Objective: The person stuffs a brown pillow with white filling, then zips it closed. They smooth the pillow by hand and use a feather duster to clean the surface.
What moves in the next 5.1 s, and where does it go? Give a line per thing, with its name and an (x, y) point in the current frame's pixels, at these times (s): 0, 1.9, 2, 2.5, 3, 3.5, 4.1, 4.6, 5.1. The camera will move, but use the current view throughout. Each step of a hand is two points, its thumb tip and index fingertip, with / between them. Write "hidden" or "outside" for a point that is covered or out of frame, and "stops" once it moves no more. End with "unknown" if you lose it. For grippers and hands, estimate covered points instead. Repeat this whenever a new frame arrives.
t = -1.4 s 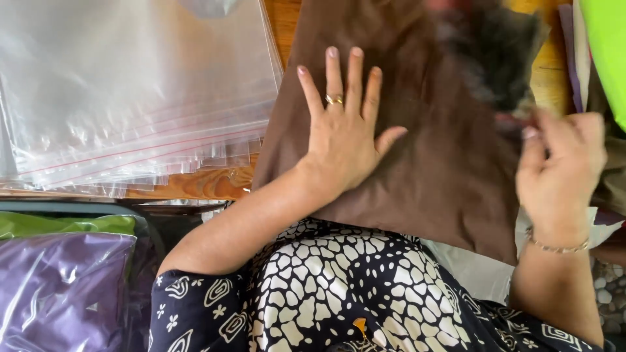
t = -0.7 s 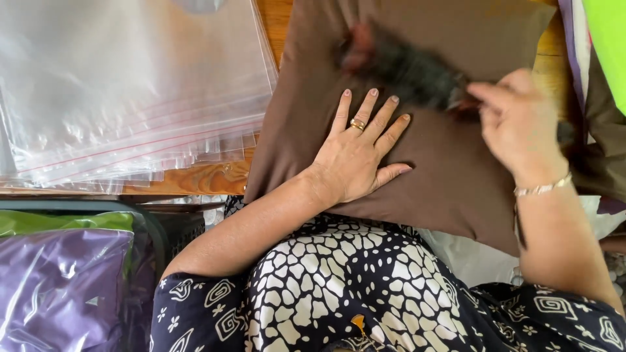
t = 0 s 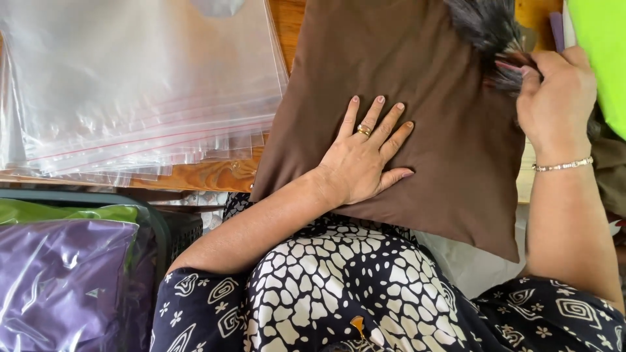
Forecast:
brown pillow: (401, 108) (357, 75) (349, 69) (344, 68) (343, 69) (357, 73) (364, 111) stops
black feather duster: (489, 27) hidden (383, 43) (506, 59) (504, 48) (479, 44) (409, 85) (478, 31) (509, 32)
left hand: (413, 172)/(412, 121) (384, 135)/(363, 106) (397, 148)/(379, 103) (389, 160)/(384, 106) (395, 163)/(380, 105) (366, 152)/(375, 145) (400, 137)/(391, 78) (394, 137)/(387, 92) (394, 139)/(388, 95)
right hand: (524, 70)/(525, 56) (448, 51)/(468, 38) (425, 94)/(429, 72) (520, 100)/(518, 73) (522, 92)/(521, 71) (466, 82)/(478, 61) (466, 145)/(457, 114) (510, 76)/(504, 46) (537, 79)/(538, 56)

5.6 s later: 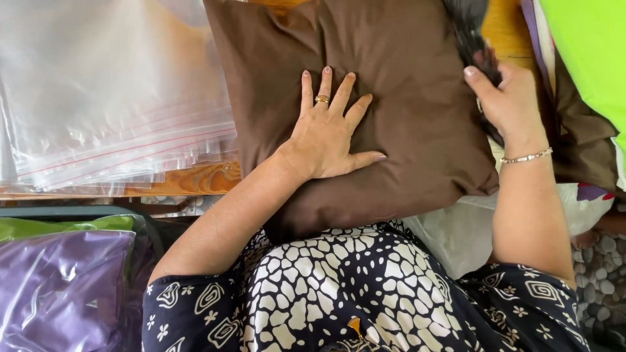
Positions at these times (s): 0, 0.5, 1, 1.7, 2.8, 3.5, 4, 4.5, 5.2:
brown pillow: (352, 110) (416, 112) (369, 99) (374, 114) (379, 122) (376, 126) (382, 119) (379, 121) (379, 108)
black feather duster: (469, 27) (563, 90) (402, 95) (345, 129) (311, 114) (422, 50) (373, 135) (444, 108) (374, 149)
left hand: (378, 156)/(368, 98) (397, 75)/(408, 80) (408, 142)/(410, 113) (424, 194)/(414, 136) (366, 134)/(351, 89) (366, 131)/(352, 84) (360, 124)/(343, 99) (350, 123)/(344, 74) (351, 116)/(335, 64)
right hand: (471, 74)/(472, 62) (486, 162)/(519, 131) (454, 153)/(452, 129) (441, 133)/(406, 110) (397, 105)/(366, 91) (464, 105)/(454, 75) (449, 163)/(431, 135) (489, 178)/(481, 153) (466, 187)/(446, 154)

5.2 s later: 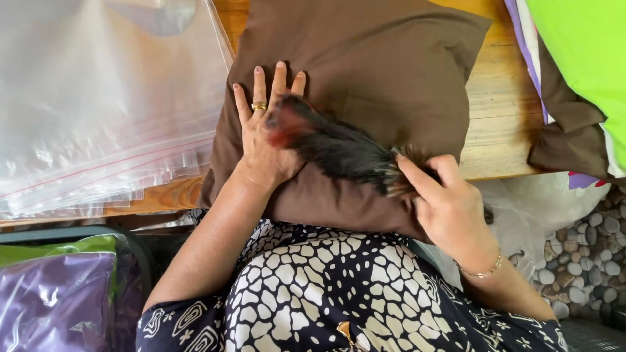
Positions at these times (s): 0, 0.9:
brown pillow: (347, 112) (366, 101)
left hand: (322, 122)/(302, 73) (385, 209)/(387, 188)
right hand: (435, 181)/(414, 151) (469, 47)/(463, 22)

